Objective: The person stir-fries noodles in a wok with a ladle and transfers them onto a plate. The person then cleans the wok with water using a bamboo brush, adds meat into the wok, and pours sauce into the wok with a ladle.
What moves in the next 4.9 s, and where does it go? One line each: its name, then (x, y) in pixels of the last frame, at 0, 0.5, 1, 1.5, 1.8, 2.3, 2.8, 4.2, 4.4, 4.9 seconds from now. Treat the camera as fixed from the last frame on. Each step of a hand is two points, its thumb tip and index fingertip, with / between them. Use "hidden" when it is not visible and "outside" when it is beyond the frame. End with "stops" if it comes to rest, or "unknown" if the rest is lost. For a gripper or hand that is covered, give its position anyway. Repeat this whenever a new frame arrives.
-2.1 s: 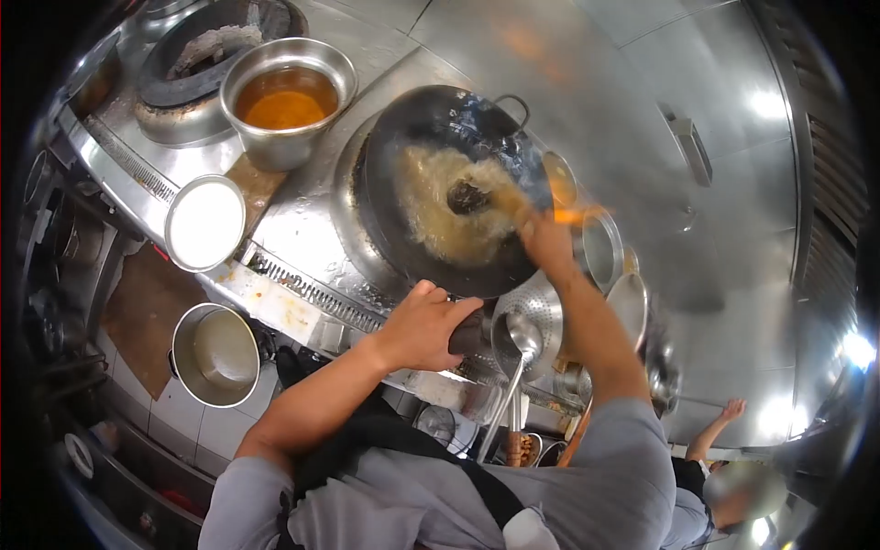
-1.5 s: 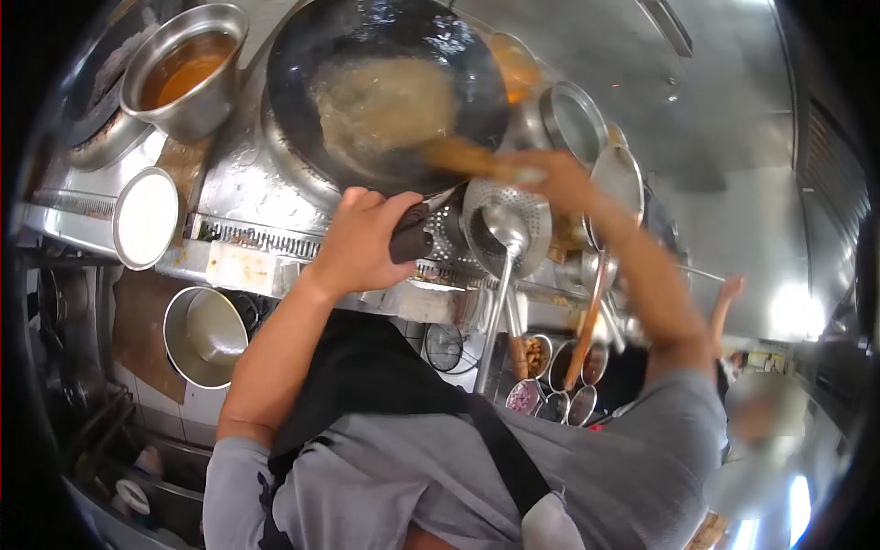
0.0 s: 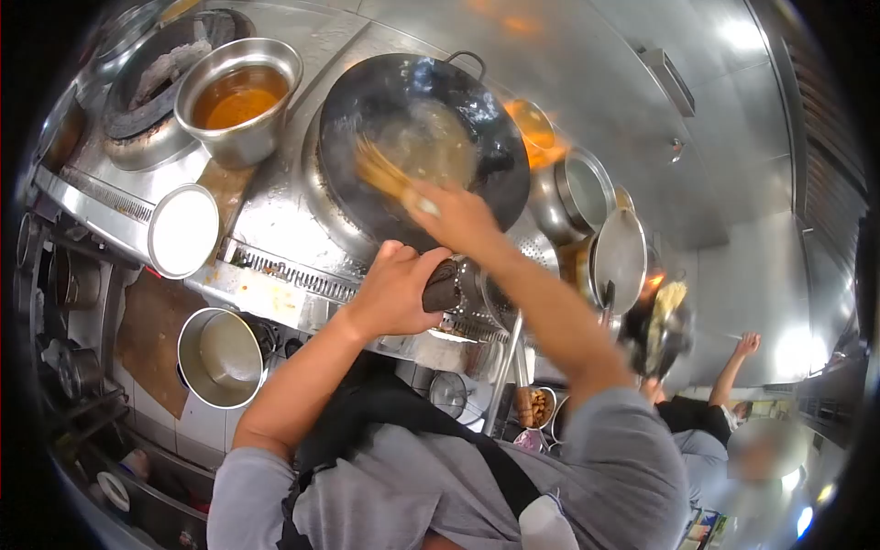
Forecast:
black wok: (424, 151) (415, 151) (418, 152) (423, 154) (430, 155) (431, 152) (437, 152) (440, 165) (441, 165) (470, 171)
bamboo wok brush: (395, 181) (497, 176) (442, 124) (402, 145) (385, 115) (434, 123) (420, 102) (454, 337) (456, 331) (503, 348)
dark folded cloth: (441, 287) (437, 280) (432, 279) (434, 282) (441, 279) (438, 282) (425, 275) (371, 267) (390, 260) (422, 281)
left hand: (438, 307)/(450, 253) (428, 299)/(436, 243) (429, 305)/(439, 246) (433, 303)/(443, 248) (436, 304)/(448, 247) (438, 306)/(449, 248) (426, 303)/(440, 242) (372, 227)/(381, 242) (402, 231)/(403, 243) (424, 255)/(429, 259)
right hand: (416, 211)/(418, 181) (515, 174)/(521, 178) (456, 134)/(460, 129) (422, 168)/(427, 153) (413, 126)/(415, 115) (454, 131)/(455, 135) (421, 122)/(429, 121) (450, 378)/(472, 352) (444, 379)/(469, 354) (488, 397)/(506, 371)

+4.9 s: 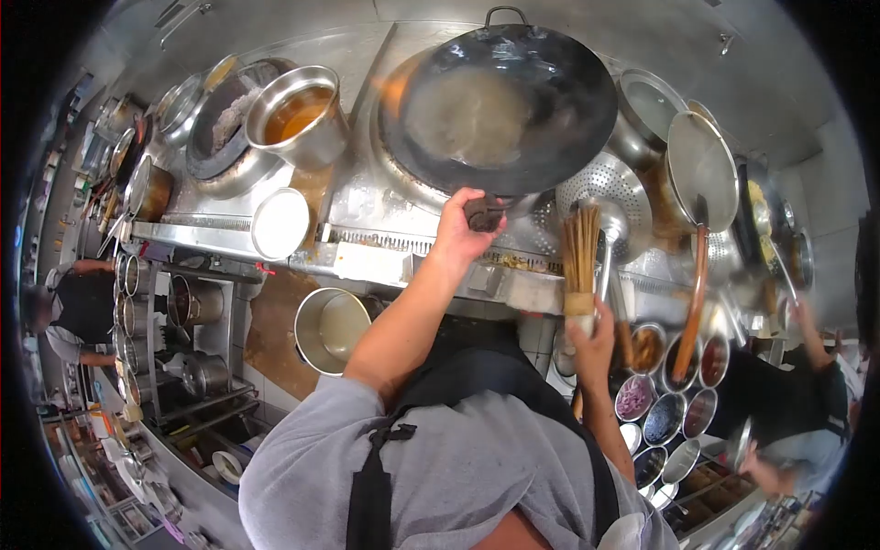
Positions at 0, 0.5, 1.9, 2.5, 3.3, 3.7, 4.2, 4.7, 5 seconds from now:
black wok: (506, 110) (466, 129) (465, 116) (471, 119) (495, 107) (457, 112) (457, 112) (479, 104) (485, 103)
bamboo wok brush: (580, 271) (599, 265) (468, 164) (459, 168) (479, 144) (355, 195) (357, 208) stops
long steel ladle: (606, 272) (606, 272) (606, 272) (606, 272) (606, 272) (606, 272) (606, 272) (621, 236) (648, 131)
dark folded cloth: (483, 213) (408, 241) (369, 216) (379, 238) (429, 210) (352, 340) (353, 260) (478, 203) (478, 200)
left hand: (477, 189)/(486, 193) (408, 214)/(410, 214) (383, 202)/(375, 189) (387, 208)/(384, 195) (418, 180)/(433, 188) (347, 333)/(364, 325) (358, 278)/(368, 234) (478, 227)/(485, 174) (481, 225)/(484, 171)
right hand: (569, 325)/(590, 298) (586, 323)/(616, 294) (500, 228)/(512, 185) (490, 231)/(497, 190) (501, 241)/(529, 175) (343, 239)/(354, 206) (493, 277)/(498, 242) (592, 315)/(603, 296) (622, 156)/(627, 152)

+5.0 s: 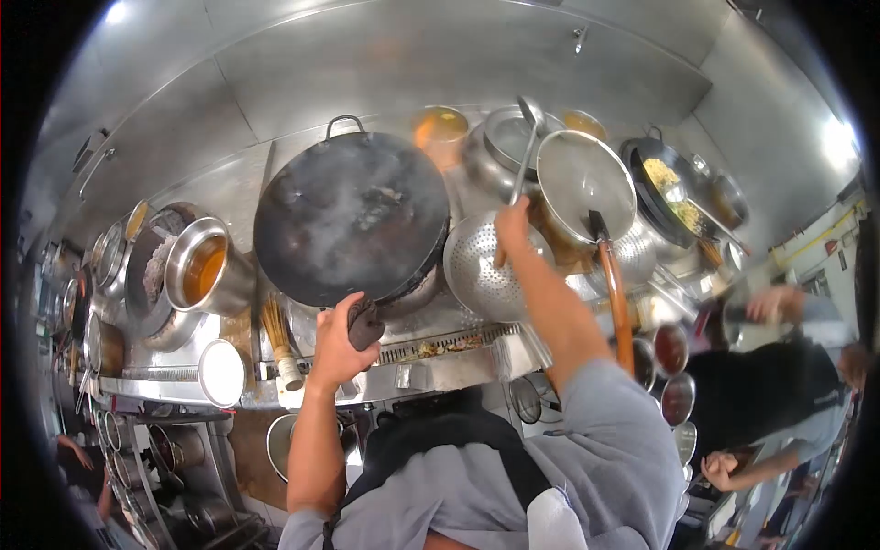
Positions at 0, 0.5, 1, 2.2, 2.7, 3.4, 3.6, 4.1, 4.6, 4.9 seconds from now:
black wok: (352, 219) (346, 225) (334, 235) (347, 224) (341, 232) (337, 238) (341, 242) (323, 246) stops
bamboo wok brush: (280, 344) (280, 344) (280, 344) (280, 344) (280, 344) (280, 344) (280, 344) (280, 344) (275, 355) (432, 294)
long steel ladle: (524, 168) (518, 150) (423, 288) (524, 139) (494, 135) (533, 279) (520, 335) (448, 342) stops
dark folded cloth: (364, 324) (364, 327) (367, 327) (363, 324) (366, 326) (370, 326) (370, 325) (324, 433) (298, 447) (309, 418)
left hand: (375, 344)/(360, 296) (374, 343)/(360, 296) (376, 348)/(360, 300) (377, 343)/(358, 296) (376, 344)/(356, 299) (378, 342)/(358, 298) (379, 342)/(362, 298) (334, 441)/(325, 414) (305, 453)/(298, 428) (316, 426)/(313, 399)
right hand: (503, 208)/(507, 201) (529, 172)/(529, 179) (462, 356)/(445, 342) (507, 153)/(506, 157) (503, 150)/(504, 157) (525, 392)/(541, 364) (522, 424)/(540, 399) (301, 374)/(291, 342) (275, 387)/(287, 344) (407, 382)/(433, 324)

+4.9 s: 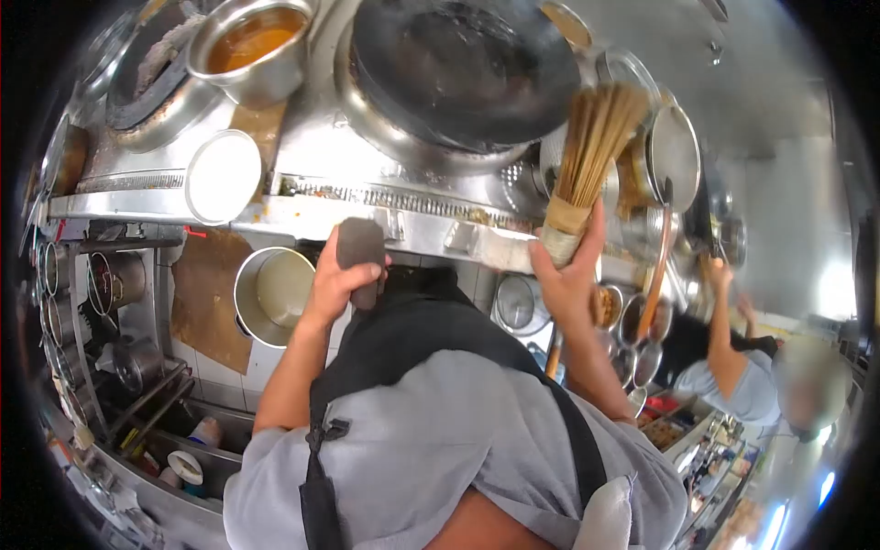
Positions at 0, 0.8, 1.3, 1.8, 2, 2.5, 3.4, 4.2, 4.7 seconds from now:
black wok: (465, 69) (483, 57) (461, 47) stops
bamboo wok brush: (586, 172) (594, 200) (445, 51) (436, 51) (499, 86) (494, 53) outside (495, 22) (453, 15)
dark folded cloth: (360, 256) (502, 171) (509, 174) stops
left hand: (374, 270)/(370, 232) (494, 197)/(514, 139) (501, 191)/(508, 134) (510, 200)/(513, 143) (510, 198)/(514, 143) (510, 200)/(514, 145) (508, 193)/(507, 131) stops
right hand: (528, 247)/(578, 199) (610, 252)/(611, 220) (470, 62)/(474, 51) (459, 59)/(463, 49) (522, 85)/(520, 77) (514, 58)/(524, 61) (453, 9)/(462, 8) (520, 24)/(525, 23) (471, 9)/(479, 10)

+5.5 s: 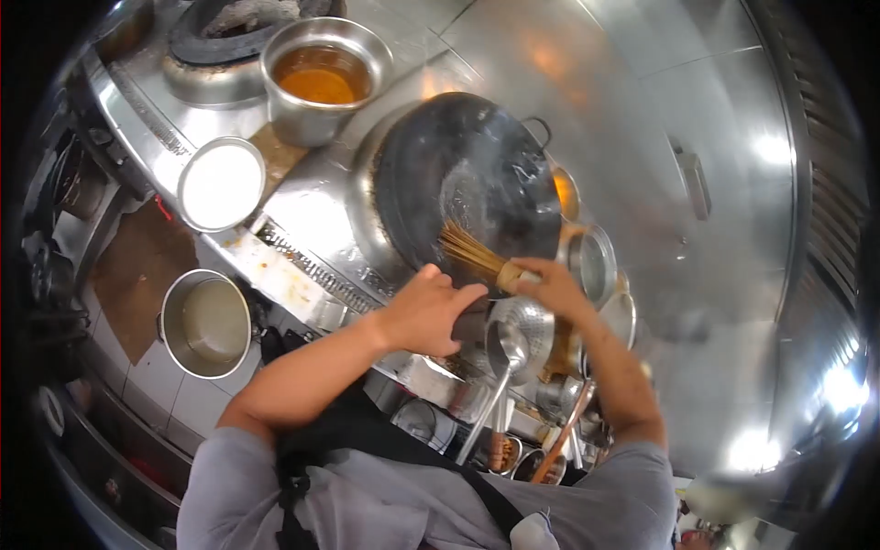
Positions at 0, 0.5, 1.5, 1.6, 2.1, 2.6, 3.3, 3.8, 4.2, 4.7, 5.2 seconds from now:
black wok: (467, 192) (475, 193) (488, 193) (486, 191) (487, 188) (502, 197) (514, 214) (489, 208) (491, 230) (511, 232) (509, 233)
bamboo wok brush: (484, 260) (502, 238) (510, 185) (502, 167) (468, 157) (458, 190) (505, 273) (573, 338) (497, 375) (481, 374) (472, 379)
dark folded cloth: (470, 324) (471, 323) (467, 317) (467, 320) (462, 312) (473, 321) (462, 314) (459, 316) (456, 317) (413, 291) (414, 272)
left hand: (452, 332)/(479, 286) (455, 339)/(484, 291) (458, 339)/(488, 288) (458, 340)/(486, 291) (454, 331)/(482, 283) (466, 336)/(497, 290) (450, 333)/(483, 288) (448, 330)/(473, 291) (457, 339)/(467, 288) (429, 255)/(429, 273) (439, 239)/(433, 253)
right hand: (505, 266)/(505, 248) (521, 248)/(525, 231) (520, 199)/(524, 198) (517, 181)/(517, 179) (469, 179)/(478, 173) (476, 217)/(476, 211) (519, 301)/(520, 281) (546, 370)/(567, 362) (470, 417)/(497, 396) (449, 418)/(481, 400) (451, 419)/(484, 403)

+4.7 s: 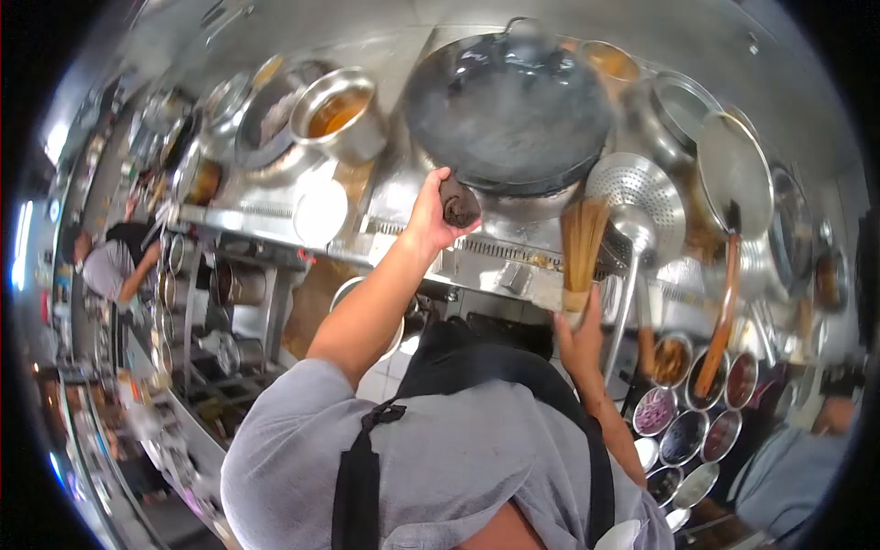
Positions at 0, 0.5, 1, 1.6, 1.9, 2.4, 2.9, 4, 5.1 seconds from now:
black wok: (507, 113) (528, 118) (534, 131) (521, 120) (555, 109) (560, 131) (521, 153) (429, 142) (500, 139)
bamboo wok brush: (580, 258) (572, 267) (560, 280) (579, 238) (510, 170) (510, 198) (498, 228) (376, 166) (351, 222)
dark folded cloth: (459, 203) (461, 190) (464, 228) (391, 196) (413, 170) (432, 241) (433, 296) hidden (429, 264)
left hand: (450, 170)/(466, 184) (457, 155)/(471, 169) (464, 203)/(467, 204) (403, 180)/(400, 172) (429, 162)/(425, 139) (459, 250)/(427, 206) (457, 298)/(420, 263) (453, 178)/(463, 181) (435, 280)/(444, 241)
right hand: (562, 317)/(593, 288) (565, 318)/(598, 291) (555, 326)/(581, 301) (573, 306)/(596, 265) (511, 214)/(531, 185) (512, 258)/(535, 219) (502, 286)/(524, 246) (431, 204)/(447, 154) (574, 342)/(587, 313)

